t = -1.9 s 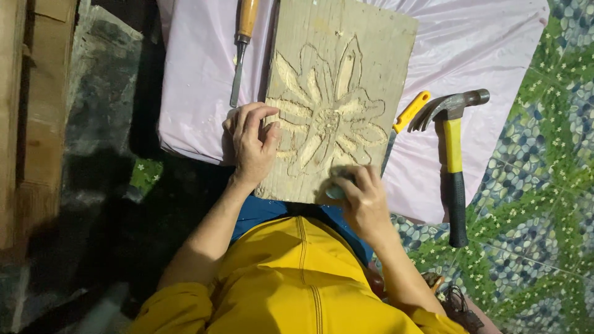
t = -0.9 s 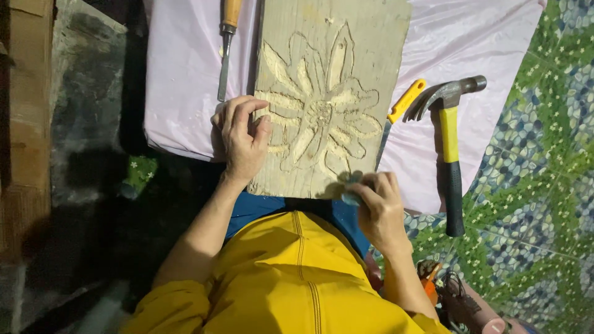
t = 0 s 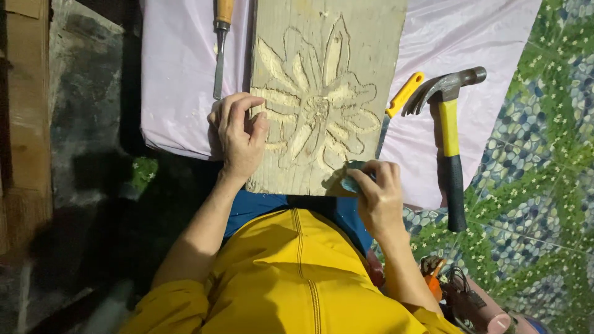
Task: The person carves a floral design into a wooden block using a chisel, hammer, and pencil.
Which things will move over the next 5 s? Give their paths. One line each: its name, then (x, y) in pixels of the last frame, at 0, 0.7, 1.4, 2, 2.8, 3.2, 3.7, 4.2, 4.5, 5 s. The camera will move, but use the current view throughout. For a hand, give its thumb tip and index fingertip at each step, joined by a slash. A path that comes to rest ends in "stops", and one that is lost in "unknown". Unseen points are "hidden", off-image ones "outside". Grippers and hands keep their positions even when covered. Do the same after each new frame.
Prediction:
folded blue sandpaper: (353, 178) (349, 162) (345, 161) (330, 182) (354, 152) (352, 155) (340, 156) (326, 181) (335, 157) (345, 163)
right hand: (362, 179)/(351, 175) (353, 166)/(348, 162) (348, 161)/(344, 156) (330, 182)/(323, 185) (359, 153)/(352, 147) (359, 157)/(355, 159) (345, 155)/(339, 152) (331, 177)/(324, 182) (346, 158)/(334, 151) (354, 165)/(345, 162)

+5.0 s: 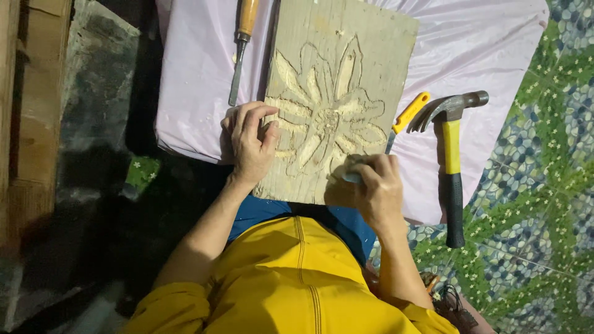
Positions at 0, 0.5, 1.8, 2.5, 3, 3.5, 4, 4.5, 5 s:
folded blue sandpaper: (352, 173) (349, 168) (405, 191) (357, 173) (364, 174) (370, 174) (385, 147) (375, 137) (388, 142)
left hand: (275, 120)/(275, 114) (276, 119)/(275, 113) (357, 207)/(349, 201) (350, 192)/(344, 189) (339, 156)/(337, 152) (337, 153)/(334, 151) stops
right hand: (360, 176)/(352, 172) (356, 172)/(350, 167) (411, 194)/(406, 185) (358, 180)/(359, 170) (360, 185)/(359, 191) (379, 171)/(373, 172) (391, 150)/(389, 148) (382, 138)/(376, 135) (392, 149)/(392, 143)

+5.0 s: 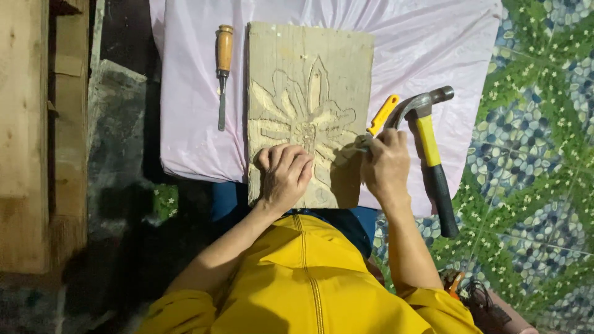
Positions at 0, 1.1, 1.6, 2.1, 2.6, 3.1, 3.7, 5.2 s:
folded blue sandpaper: (364, 145) (322, 126) (339, 120) (320, 127) (369, 140) (386, 157) stops
yellow-handled knife: (374, 129) (374, 129) (374, 129) (374, 129) (374, 129) (374, 129) (374, 129) (317, 181)
left hand: (311, 160)/(310, 159) (308, 160)/(308, 160) (309, 159)/(308, 159) (309, 159)/(308, 159) (324, 139)/(324, 119) (304, 154)/(308, 144) (325, 182)/(325, 155) (325, 177)/(324, 174)
right hand: (368, 151)/(367, 144) (329, 122)/(323, 125) (343, 121)/(342, 120) (329, 127)/(320, 126) (373, 146)/(366, 134) (391, 164)/(390, 150) (377, 169)/(391, 153) (324, 191)/(329, 186)

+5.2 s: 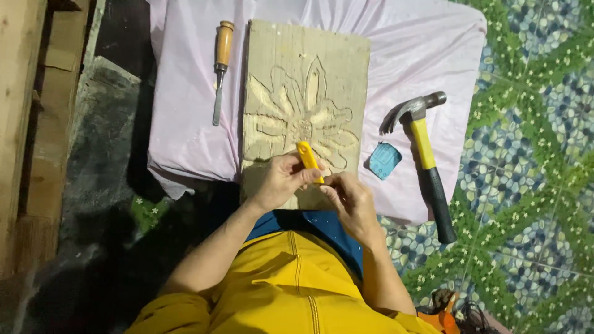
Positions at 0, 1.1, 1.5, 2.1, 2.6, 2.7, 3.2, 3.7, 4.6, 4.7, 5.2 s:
yellow-handled knife: (316, 174) (383, 151) (389, 142) (380, 158) (389, 157) (396, 156) (393, 158) (393, 159) (379, 164) (376, 161) (375, 159)
left hand: (323, 172)/(321, 169) (314, 134)/(311, 118) (297, 117)/(291, 103) stops
right hand: (321, 189)/(325, 184) (339, 165)/(339, 171) (338, 134)/(340, 133) (336, 134)/(337, 139) (342, 133)/(343, 138) (345, 131)/(346, 137) (336, 133)/(342, 137) (345, 134)/(349, 138) (331, 131)/(335, 135) stops

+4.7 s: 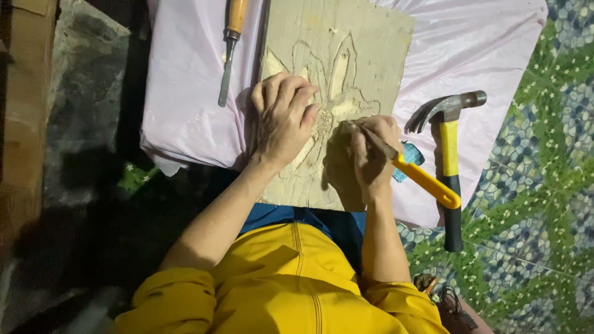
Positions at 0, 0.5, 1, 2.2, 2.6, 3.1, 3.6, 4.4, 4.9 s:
yellow-handled knife: (402, 163) (401, 160) (407, 160) (413, 160) (405, 165) (403, 166) (419, 165) (416, 165) (412, 174)
right hand: (354, 126)/(360, 131) (358, 126)/(364, 129) (363, 125)/(368, 133) (365, 128)/(370, 133) (359, 127)/(365, 133) (354, 132)/(362, 139) (376, 130)/(381, 137) (366, 132)/(372, 139) (364, 137)/(366, 145)

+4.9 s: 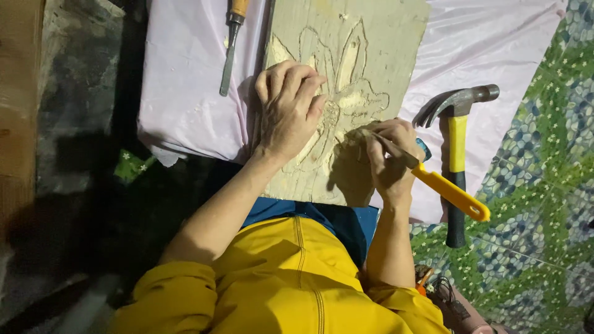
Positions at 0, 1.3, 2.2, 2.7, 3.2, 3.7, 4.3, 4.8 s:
yellow-handled knife: (420, 172) (417, 183) (412, 182) (417, 187) (419, 203) (406, 210) (410, 215) (416, 220)
right hand: (371, 132)/(374, 140) (373, 139)/(371, 142) (367, 136)/(368, 142) (382, 143)/(380, 151) (375, 156)/(374, 167) (367, 167)/(367, 177) (369, 169)/(368, 177) (386, 168)/(381, 177)

